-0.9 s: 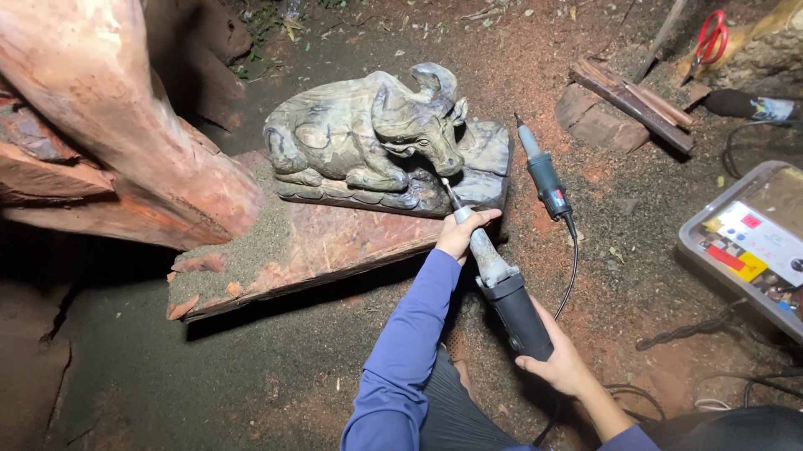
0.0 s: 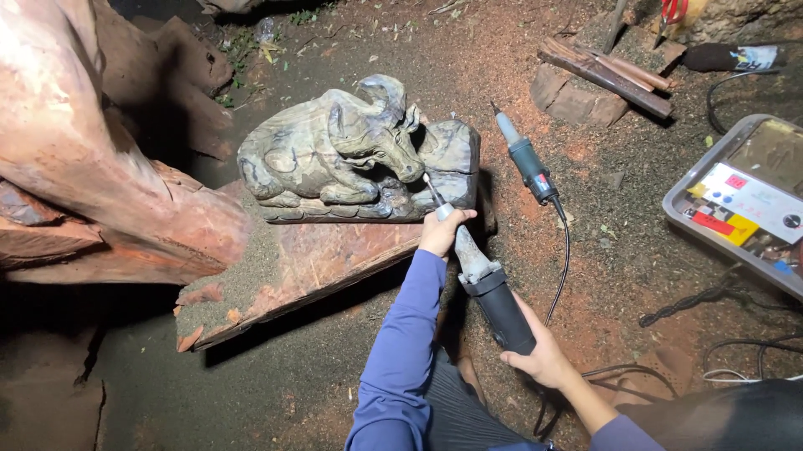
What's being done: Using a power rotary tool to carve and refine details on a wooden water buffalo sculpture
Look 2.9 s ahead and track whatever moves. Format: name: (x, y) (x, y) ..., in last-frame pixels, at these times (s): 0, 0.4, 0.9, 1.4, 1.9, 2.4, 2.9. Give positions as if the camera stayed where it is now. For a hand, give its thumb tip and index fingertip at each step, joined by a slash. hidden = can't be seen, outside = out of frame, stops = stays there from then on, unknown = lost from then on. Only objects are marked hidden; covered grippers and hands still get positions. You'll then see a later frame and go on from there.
large black and silver die grinder: (487, 284) (486, 282) (500, 268) (530, 271) (543, 283) (531, 309) (466, 264)
left hand: (470, 213)/(472, 212) (467, 211)/(474, 209) (470, 197)/(470, 198) (511, 194)/(521, 184) (535, 201)/(538, 194) (514, 241)/(512, 239) (432, 203)/(445, 184)
right hand: (500, 353)/(510, 292) (499, 353)/(510, 290) (528, 346)/(532, 271) (564, 359)/(551, 293) (590, 396)/(594, 308) (558, 379)/(564, 323) (494, 325)/(503, 276)

